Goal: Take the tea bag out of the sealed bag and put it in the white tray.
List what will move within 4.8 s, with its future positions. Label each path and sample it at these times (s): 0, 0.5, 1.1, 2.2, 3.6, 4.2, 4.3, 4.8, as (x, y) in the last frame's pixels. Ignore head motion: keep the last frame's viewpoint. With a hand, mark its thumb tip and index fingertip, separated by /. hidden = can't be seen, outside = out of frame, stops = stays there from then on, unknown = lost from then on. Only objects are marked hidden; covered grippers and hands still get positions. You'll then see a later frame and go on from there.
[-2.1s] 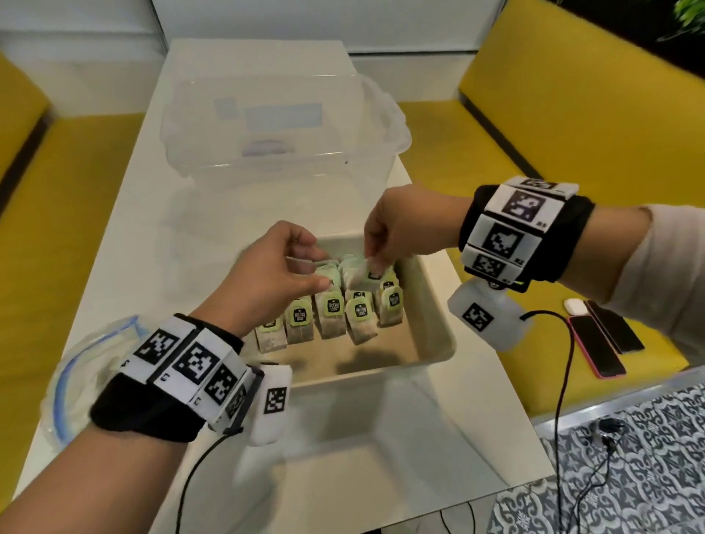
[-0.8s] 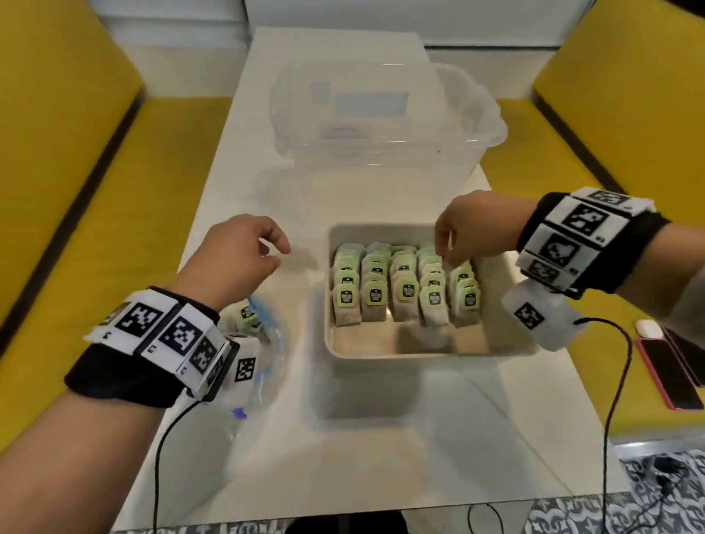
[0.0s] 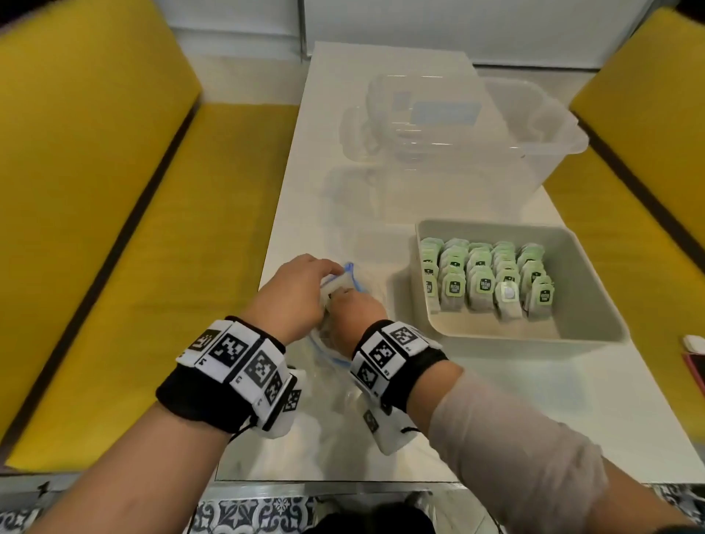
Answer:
clear zip bag with blue seal: (334, 317) (334, 318) (369, 307) stops
tea bag with green tag: hidden hidden (353, 275) (439, 206) (524, 203) (475, 278) (462, 286) (440, 297)
tea bag with green tag: hidden hidden hidden (394, 230) (431, 230) (398, 245) (394, 248) (390, 249)
tea bag with green tag: hidden hidden hidden (394, 244) (435, 240) (402, 254) (398, 258) (398, 261)
left hand: (320, 305)/(343, 266) (321, 301)/(346, 266) (319, 251)/(325, 222) (391, 224)/(406, 215) (439, 235)/(440, 222) (406, 247)/(406, 234) (402, 251)/(402, 238) (399, 246)/(400, 241)
right hand: (325, 314)/(331, 302) (330, 308)/(338, 308) (351, 272)/(358, 298) (436, 201)/(429, 206) (492, 189)/(483, 190) (454, 266)/(458, 261) (446, 280)/(445, 274) (431, 287)/(433, 279)

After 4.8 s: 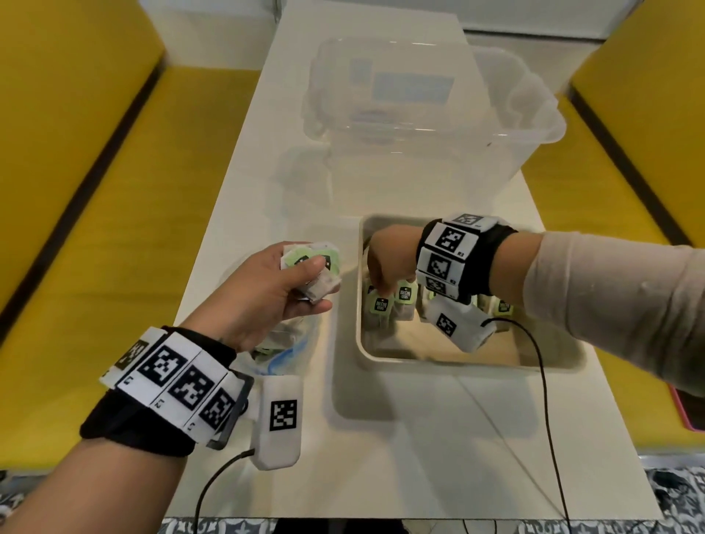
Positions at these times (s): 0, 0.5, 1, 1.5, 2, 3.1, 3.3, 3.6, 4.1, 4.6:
tea bag with green tag: (302, 262) (353, 247) (399, 250) (421, 314) (405, 305) (408, 311) stops
tea bag with green tag: (323, 272) (340, 250) (360, 249) (343, 265) (339, 265) (403, 244) (414, 254) (442, 305) (439, 308) (433, 319)
left hand: (322, 255)/(328, 247) (352, 237)/(368, 234) (343, 224)/(373, 233) (346, 260)/(353, 247) (342, 262)/(348, 247) (411, 243)/(411, 239) (418, 266)/(413, 251) (378, 286)/(385, 260) (374, 289)/(379, 261) (256, 265)/(245, 255)
right hand: (376, 293)/(382, 284) (355, 261)/(342, 222) (394, 243)/(397, 224) (415, 299)/(412, 296) (404, 289)/(401, 284) (399, 235)/(403, 225) (413, 237)/(413, 229) (440, 294)/(437, 284) (440, 293)/(437, 288) (376, 258)/(382, 249)

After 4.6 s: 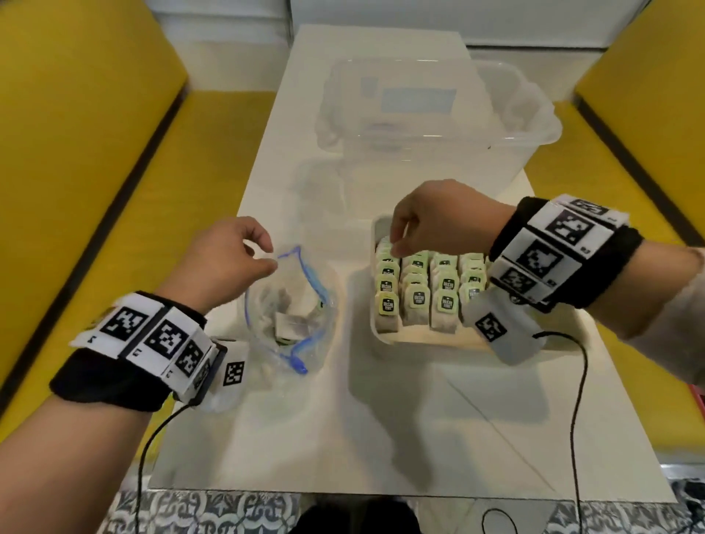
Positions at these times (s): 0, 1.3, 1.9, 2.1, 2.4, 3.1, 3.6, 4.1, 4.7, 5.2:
clear zip bag with blue seal: (291, 310) (285, 317) (289, 313) (290, 309) (292, 305) (307, 284) stops
tea bag with green tag: hidden hidden hidden hidden hidden (336, 292) (394, 262) (454, 250) (502, 227) (526, 245)
tea bag with green tag: hidden hidden hidden hidden hidden (306, 274) (352, 244) (404, 227) (459, 204) (466, 211)
left hand: (280, 259)/(271, 249) (264, 317)/(262, 276) (267, 308)/(265, 265) (268, 306)/(266, 267) (268, 305)/(267, 267) (276, 276)/(297, 227) (355, 268)/(369, 235) (435, 253)/(441, 238) (508, 231)/(508, 218) (500, 210)/(488, 218)
right hand: (387, 250)/(393, 243) (288, 337)/(293, 312) (311, 313)/(292, 288) (291, 335)/(284, 316) (272, 343)/(285, 327) (326, 267)/(325, 284) (385, 267)/(371, 250) (450, 248)/(431, 227) (498, 206)/(494, 205) (522, 227)/(516, 226)

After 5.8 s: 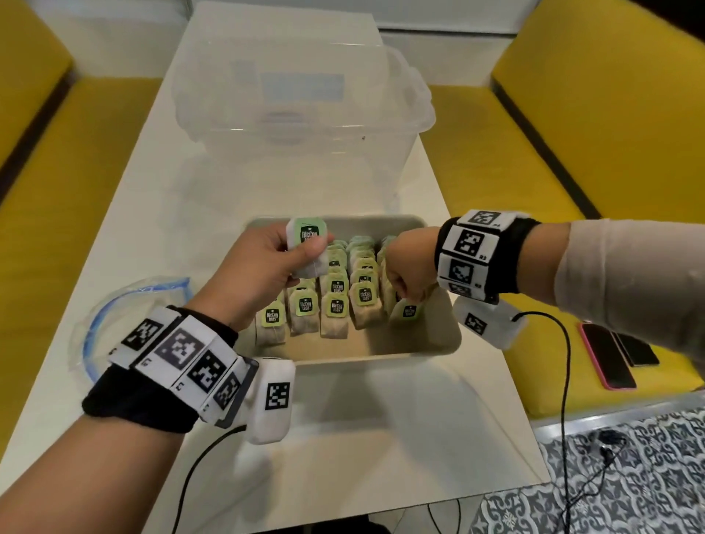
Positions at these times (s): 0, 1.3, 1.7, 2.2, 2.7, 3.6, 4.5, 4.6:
clear zip bag with blue seal: (121, 319) (121, 319) (121, 319) (121, 319) (121, 319) (121, 319) (103, 353) (109, 351)
tea bag with green tag: (307, 244) (373, 318) (371, 309) (366, 312) (362, 307) hidden (352, 303) (352, 303)
left hand: (327, 236)/(335, 236) (281, 285)/(275, 250) (258, 297)/(259, 265) (254, 299)/(257, 270) (255, 298)/(257, 267) (125, 322)/(106, 285) (99, 317)/(112, 317) (103, 317)/(114, 313)
right hand: (408, 292)/(406, 291) (375, 307)/(371, 298) (374, 294)/(372, 288) (382, 317)/(371, 321) (383, 302)/(361, 319) (118, 342)/(114, 348) (169, 328)/(179, 332) (169, 324)/(178, 330)

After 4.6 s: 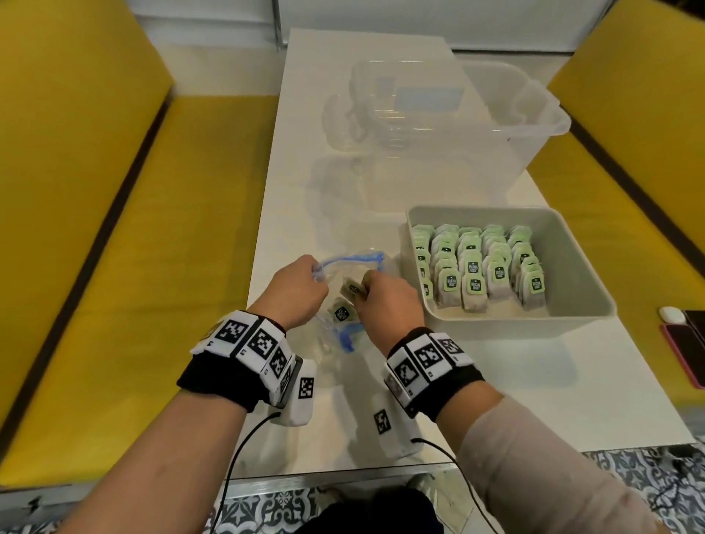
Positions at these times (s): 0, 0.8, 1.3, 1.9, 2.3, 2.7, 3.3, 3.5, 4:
clear zip bag with blue seal: (344, 299) (351, 293) (341, 294) (315, 275) stops
tea bag with green tag: hidden hidden (367, 271) (402, 229) (441, 217) (493, 198) (498, 279) (478, 282) (478, 265)
tea bag with green tag: hidden hidden hidden (366, 221) (374, 223) (385, 226) (407, 234) (410, 236) (420, 236)
tea bag with green tag: hidden hidden hidden (356, 249) (362, 245) (370, 246) (394, 254) (400, 256) (408, 255)
left hand: (318, 278)/(322, 276) (328, 284)/(329, 272) (328, 278)/(318, 255) (352, 206)/(385, 219) (362, 219)/(380, 213) (373, 221)/(387, 214) (399, 231)/(408, 226) (404, 233)/(414, 228) (416, 233)/(422, 233)
right hand: (359, 288)/(363, 294) (338, 309)/(337, 306) (340, 283)/(345, 273) (346, 235)/(363, 226) (392, 230)/(411, 216) (445, 202)/(439, 206) (446, 296)/(437, 290) (434, 297)/(427, 292) (422, 285)/(423, 272)

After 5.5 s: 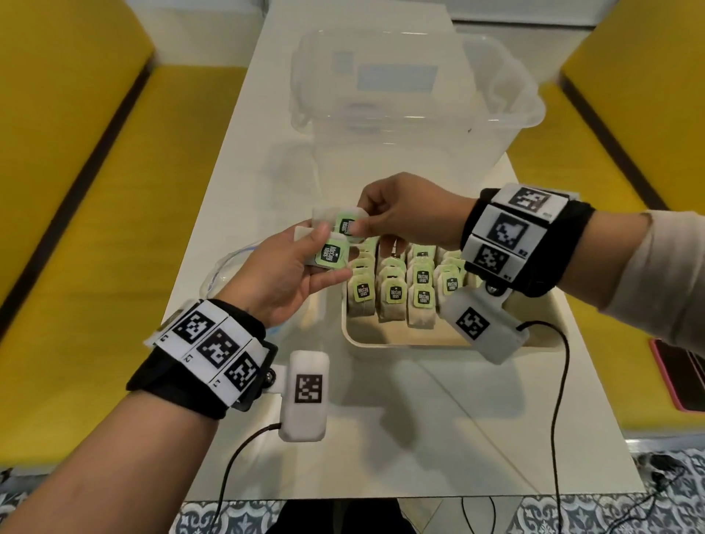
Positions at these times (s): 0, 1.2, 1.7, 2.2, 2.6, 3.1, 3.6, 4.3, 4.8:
tea bag with green tag: (342, 224) (394, 313) (394, 309) (393, 294) stops
tea bag with green tag: (325, 251) (329, 265) (329, 265) (334, 247) (376, 229) (410, 221) (432, 283) (428, 319) (422, 324)
left hand: (328, 222)/(344, 224) (335, 239)/(349, 232) (336, 238)/(351, 232) (331, 212)/(357, 216) (370, 216)/(387, 203) (412, 217)/(411, 224) (391, 250)/(388, 220) (363, 290)/(370, 257) (362, 291)/(369, 259)
right hand: (345, 230)/(356, 229) (404, 301)/(399, 300) (409, 310)/(385, 312) (387, 280)/(385, 273) (379, 214)/(383, 215) (398, 192)/(399, 192) (431, 272)/(432, 265) (431, 287)/(429, 281) (445, 332)/(426, 342)

